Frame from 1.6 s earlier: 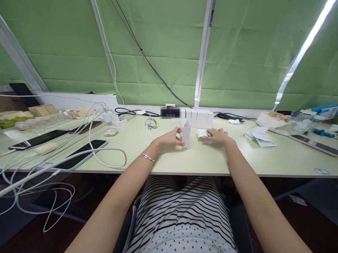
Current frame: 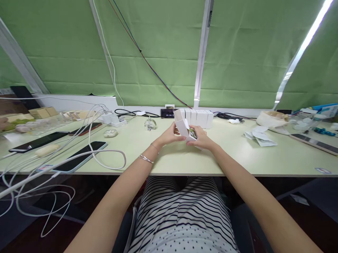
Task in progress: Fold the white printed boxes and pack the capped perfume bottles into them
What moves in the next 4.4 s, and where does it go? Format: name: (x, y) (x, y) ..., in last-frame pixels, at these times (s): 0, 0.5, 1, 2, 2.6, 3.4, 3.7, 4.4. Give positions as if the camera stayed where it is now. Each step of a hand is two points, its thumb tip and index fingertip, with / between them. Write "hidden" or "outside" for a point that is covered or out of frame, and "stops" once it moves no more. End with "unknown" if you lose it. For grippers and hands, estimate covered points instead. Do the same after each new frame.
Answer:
left hand: (187, 139)/(184, 124) (188, 138)/(185, 126) (182, 130)/(178, 113) (183, 129)/(179, 113) (182, 127)/(180, 116) (183, 130)/(183, 126) (184, 130)/(184, 127) (184, 129)/(180, 128)
right hand: (185, 144)/(188, 126) (186, 143)/(188, 126) (187, 140)/(185, 126) (199, 125)/(200, 114) (197, 127)/(197, 114) (193, 128)/(195, 125) (191, 131)/(194, 123) (191, 130)/(194, 128)

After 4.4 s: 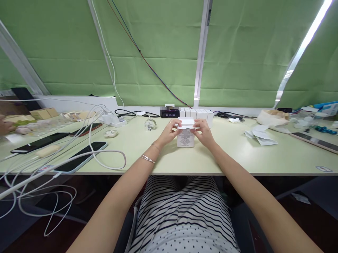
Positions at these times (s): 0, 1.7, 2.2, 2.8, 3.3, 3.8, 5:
white printed box: (185, 136) (187, 135) (189, 138) (200, 132) (205, 132) stops
clear glass perfume bottle: (150, 124) (151, 123) (157, 124) (164, 126) (181, 131) hidden (184, 135)
left hand: (183, 129)/(180, 128) (155, 123)/(147, 116) unknown
right hand: (191, 130)/(193, 128) (188, 142)/(185, 130) (187, 147)/(185, 138) (203, 135)/(203, 131) (193, 133)/(187, 131) (173, 136)/(172, 137) (184, 124)/(183, 125)

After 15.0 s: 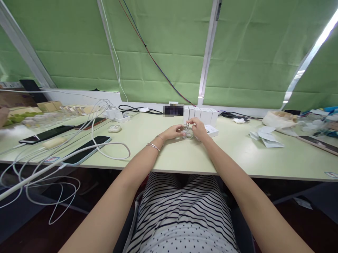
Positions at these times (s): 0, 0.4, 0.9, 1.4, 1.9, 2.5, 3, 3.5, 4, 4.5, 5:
left hand: (187, 135)/(188, 130) (187, 136)/(188, 130) (180, 138)/(182, 134) (185, 137)/(182, 136) (185, 137)/(182, 136) (185, 137)/(182, 135) (185, 137)/(183, 135) (185, 137)/(182, 136) stops

